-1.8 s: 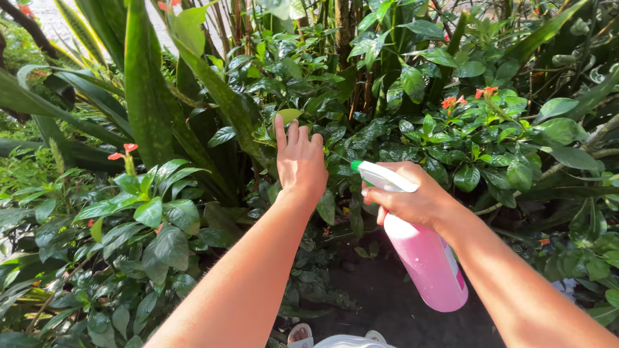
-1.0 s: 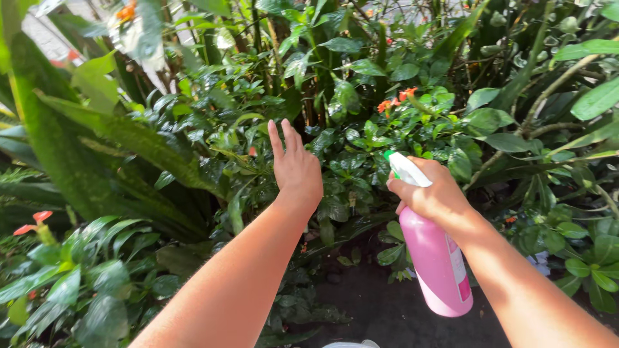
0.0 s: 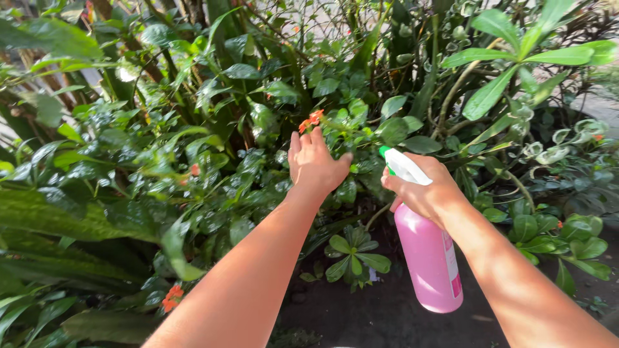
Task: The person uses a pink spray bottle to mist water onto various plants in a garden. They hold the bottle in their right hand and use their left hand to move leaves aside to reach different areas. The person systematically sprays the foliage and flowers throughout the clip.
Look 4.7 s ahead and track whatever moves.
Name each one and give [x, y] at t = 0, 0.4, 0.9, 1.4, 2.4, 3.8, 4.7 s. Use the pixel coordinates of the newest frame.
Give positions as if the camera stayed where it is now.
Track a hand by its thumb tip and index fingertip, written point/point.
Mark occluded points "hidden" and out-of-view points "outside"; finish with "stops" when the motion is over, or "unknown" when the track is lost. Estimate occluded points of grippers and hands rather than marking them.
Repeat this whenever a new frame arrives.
pink spray bottle: [426, 244] [449, 244] [438, 222] [417, 197] [445, 185] [422, 181] [433, 187]
stalk with orange flowers: [322, 121] [331, 108] [358, 86] [353, 83] [360, 98] [344, 102] [327, 121]
left hand: [349, 157]/[313, 129] [350, 116]/[345, 119] [368, 103]/[366, 114] [352, 99]/[352, 97] [358, 112]/[354, 100] [340, 109]/[339, 103] [327, 122]/[321, 120]
right hand: [382, 180]/[383, 174] [397, 178]/[394, 174] [396, 155]/[390, 141] [380, 133]/[378, 129] [403, 125]/[403, 128] [381, 130]/[378, 128] [381, 150]/[378, 147]

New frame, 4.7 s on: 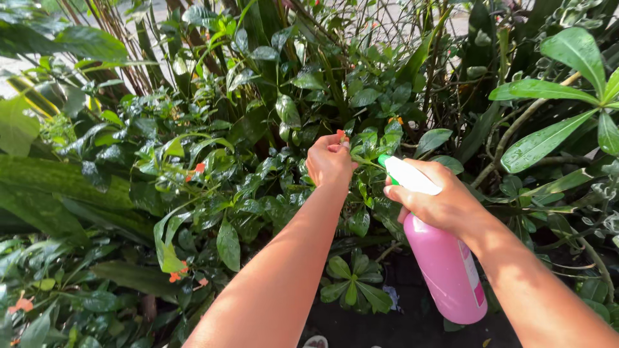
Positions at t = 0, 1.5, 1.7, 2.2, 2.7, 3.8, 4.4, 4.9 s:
pink spray bottle: [441, 253] [396, 277] [381, 274] [386, 274] [405, 283] [462, 283] [523, 290] [617, 279]
stalk with orange flowers: [345, 143] [281, 192] [279, 191] [272, 191] [289, 186] [351, 173] [396, 144] [396, 144]
left hand: [347, 143]/[342, 139] [298, 179]/[297, 175] [297, 179]/[295, 178] [294, 179]/[294, 176] [305, 177]/[305, 174] [345, 170]/[346, 166] [407, 141]/[406, 135] [527, 131]/[532, 93]
right hand: [388, 193]/[388, 187] [340, 223]/[341, 218] [326, 223]/[328, 217] [326, 224]/[328, 219] [343, 221]/[350, 222] [404, 216]/[405, 212] [466, 208]/[463, 204] [617, 186]/[615, 180]

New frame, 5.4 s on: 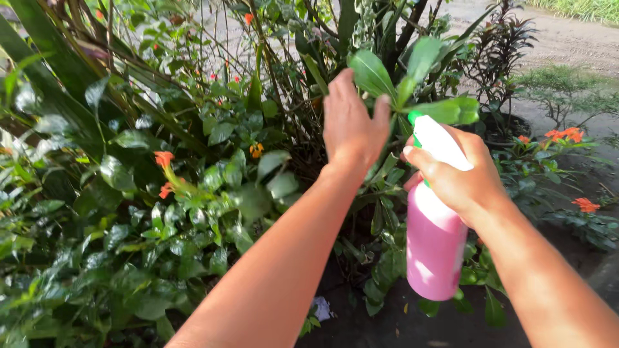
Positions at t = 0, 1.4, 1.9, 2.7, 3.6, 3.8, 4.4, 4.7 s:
pink spray bottle: [435, 222] [432, 243] [432, 249] [429, 244] [433, 250] [432, 240] [431, 239] [431, 251]
branch with rosette of long green leaves: [398, 107] [376, 111] [370, 116] [363, 123] [364, 126] stops
left hand: [385, 101]/[349, 71] [383, 126]/[386, 114] [381, 122]/[380, 117] [391, 137]/[378, 122] [380, 126]/[369, 124] [378, 126]/[369, 125] [373, 132]/[354, 86] [377, 132]/[359, 107]
right hand: [408, 151]/[408, 144] [404, 165]/[404, 163] [396, 176]/[394, 170] [396, 174]/[394, 151] [396, 178]/[396, 174] [402, 168]/[405, 166] [398, 169]/[400, 164] [388, 183]/[387, 178]

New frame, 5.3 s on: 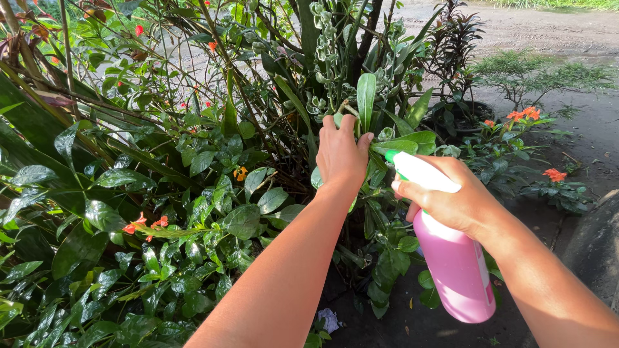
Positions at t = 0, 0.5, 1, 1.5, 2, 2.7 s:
pink spray bottle: [450, 249] [443, 246] [439, 246] [437, 240] [438, 243] [441, 248]

